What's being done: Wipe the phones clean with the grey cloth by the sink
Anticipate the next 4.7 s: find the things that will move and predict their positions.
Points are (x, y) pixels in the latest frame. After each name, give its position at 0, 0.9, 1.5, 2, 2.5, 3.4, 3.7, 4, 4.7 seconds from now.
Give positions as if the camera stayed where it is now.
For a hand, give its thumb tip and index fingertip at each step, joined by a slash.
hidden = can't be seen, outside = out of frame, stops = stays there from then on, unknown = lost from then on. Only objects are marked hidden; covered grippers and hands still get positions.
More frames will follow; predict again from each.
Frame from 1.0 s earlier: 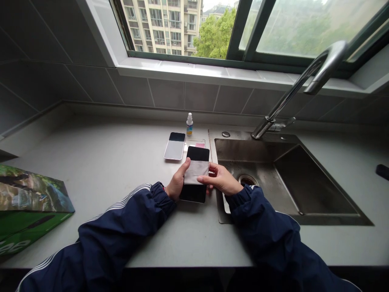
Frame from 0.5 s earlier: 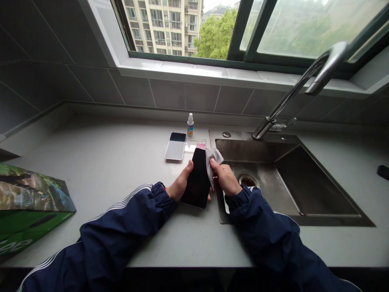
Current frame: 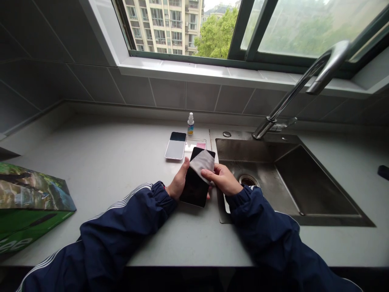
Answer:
grey cleaning cloth: (202, 165) (217, 166) (217, 165) (218, 167) (211, 161) (215, 163) (215, 162) (215, 163) (232, 155)
right hand: (201, 172)/(202, 173) (218, 157)/(204, 179) (218, 155)/(203, 170) (216, 156)/(208, 172) (209, 162)/(207, 174) (211, 158)/(210, 174) (209, 162)/(207, 169) (209, 161)/(207, 168) (230, 148)/(231, 151)

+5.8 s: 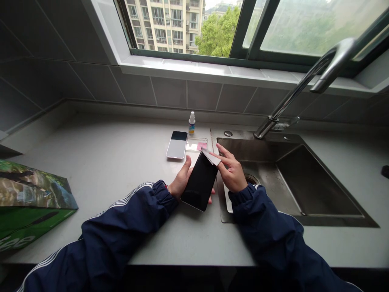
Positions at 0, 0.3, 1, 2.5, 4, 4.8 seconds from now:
grey cleaning cloth: (211, 157) (210, 159) (205, 164) (223, 157) (209, 157) (205, 159)
right hand: (215, 160)/(209, 153) (214, 162)/(208, 155) (210, 170)/(201, 164) (227, 150)/(222, 153) (214, 159)/(207, 158) (207, 168)/(212, 183)

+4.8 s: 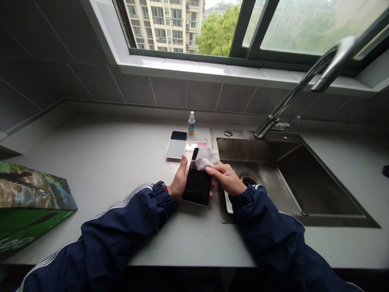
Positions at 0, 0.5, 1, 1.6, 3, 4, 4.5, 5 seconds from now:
grey cleaning cloth: (205, 160) (210, 151) (202, 162) (203, 161) (198, 165) (202, 168) (203, 157) (201, 159)
left hand: (185, 156)/(213, 165) (190, 158)/(215, 173) (183, 155)/(212, 166) (186, 157)/(213, 162) (182, 153)/(209, 159) (184, 154)/(213, 162) (189, 157)/(215, 169) (188, 156)/(216, 167)
right hand: (207, 169)/(212, 184) (214, 157)/(209, 166) (203, 172)/(208, 187) (206, 168)/(207, 150) (201, 197)/(192, 167) (210, 174)/(198, 160) (208, 170)/(202, 154) (204, 185)/(195, 166)

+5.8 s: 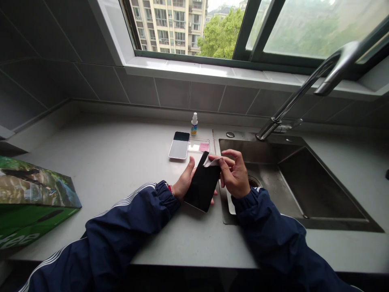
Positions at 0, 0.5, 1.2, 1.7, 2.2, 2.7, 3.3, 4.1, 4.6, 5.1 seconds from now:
white smartphone with black screen: (203, 182) (203, 181) (200, 178) (197, 173) (195, 171) (196, 170) (201, 174) (200, 174) (201, 175) (203, 179)
grey cleaning cloth: (211, 161) (209, 161) (203, 165) (199, 169) (197, 171) (194, 168) (200, 169) (199, 172) (199, 165) (203, 160)
left hand: (192, 157)/(219, 171) (192, 157)/(218, 171) (191, 154)/(216, 164) (189, 154)/(210, 158) (183, 153)/(209, 161) (183, 152)/(208, 160) (191, 156)/(216, 168) (187, 154)/(214, 162) (189, 155)/(213, 158) (190, 157)/(218, 174)
right hand: (221, 161)/(220, 154) (218, 167)/(208, 160) (207, 185)/(199, 163) (209, 206)/(199, 191) (208, 206)/(195, 202) (199, 200)/(188, 184) (220, 175)/(203, 171) (211, 191)/(197, 177) (208, 192)/(194, 176) (207, 189)/(194, 175)

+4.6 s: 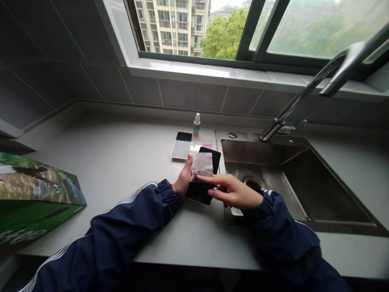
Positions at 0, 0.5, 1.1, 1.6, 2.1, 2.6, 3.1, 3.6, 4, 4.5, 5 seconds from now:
white smartphone with black screen: (204, 175) (205, 179) (205, 179) (205, 182) (204, 181) (202, 174) (204, 177) (203, 176) (202, 173) (195, 163) (210, 150)
grey cleaning cloth: (201, 165) (206, 161) (205, 167) (208, 165) (210, 159) (201, 166) (202, 169) (210, 159) (201, 169) (202, 172) (224, 152)
left hand: (191, 155)/(216, 159) (193, 158)/(221, 175) (194, 158)/(223, 172) (195, 158)/(222, 170) (195, 157)/(221, 166) (188, 155)/(214, 157) (191, 156)/(215, 158) (190, 155)/(215, 160) (186, 154)/(213, 160) (183, 152)/(207, 154) (197, 156)/(194, 146)
right hand: (210, 192)/(197, 176) (210, 190)/(196, 175) (213, 181)/(203, 167) (216, 176)/(214, 178) (212, 182)/(203, 170) (203, 196)/(194, 179) (211, 179)/(203, 166) (205, 188)/(198, 168) (198, 198)/(192, 177) (205, 185)/(193, 175) (221, 166)/(221, 156)

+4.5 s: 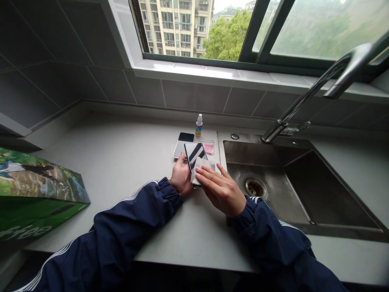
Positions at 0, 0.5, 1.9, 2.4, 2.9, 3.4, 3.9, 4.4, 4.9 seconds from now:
white smartphone with black screen: (197, 164) (212, 151) (200, 176) (203, 181) (203, 183) (200, 179) (197, 171) (198, 174) (199, 179)
grey cleaning cloth: (204, 172) (226, 153) (224, 154) (217, 160) (206, 159) (199, 167) (193, 182) (198, 179) (214, 162)
left hand: (185, 152)/(208, 154) (199, 156)/(196, 146) (193, 154)/(217, 166) (194, 156)/(221, 164) (195, 155)/(218, 160) (188, 153)/(214, 158) (180, 151)/(212, 164) (184, 151)/(214, 163) (192, 151)/(220, 171)
right hand: (206, 185)/(194, 176) (223, 167)/(222, 156) (226, 163)/(225, 152) (208, 176)/(211, 152) (204, 173)/(202, 153) (199, 190)/(190, 174) (195, 214)/(183, 197) (197, 201)/(189, 181) (212, 174)/(209, 156)

